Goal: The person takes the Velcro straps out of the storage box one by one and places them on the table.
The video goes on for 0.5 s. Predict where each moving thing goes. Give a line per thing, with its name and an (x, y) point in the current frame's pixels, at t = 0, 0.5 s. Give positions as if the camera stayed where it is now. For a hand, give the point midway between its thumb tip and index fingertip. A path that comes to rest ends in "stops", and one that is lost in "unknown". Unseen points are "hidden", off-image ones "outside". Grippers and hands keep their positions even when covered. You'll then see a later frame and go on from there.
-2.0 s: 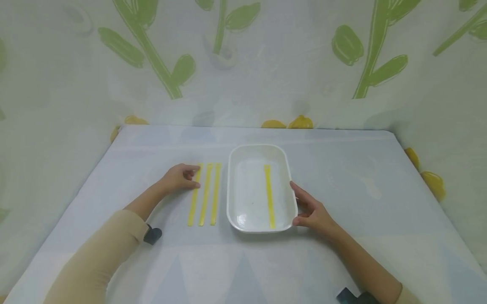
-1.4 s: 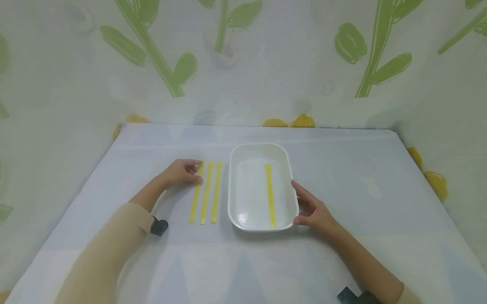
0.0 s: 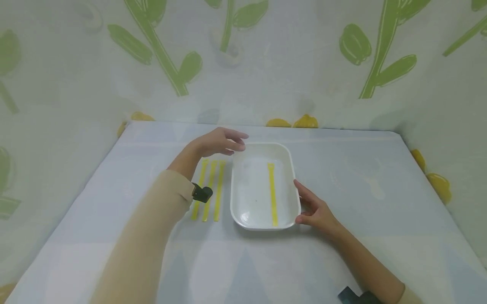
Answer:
left hand: (245, 144) (267, 152)

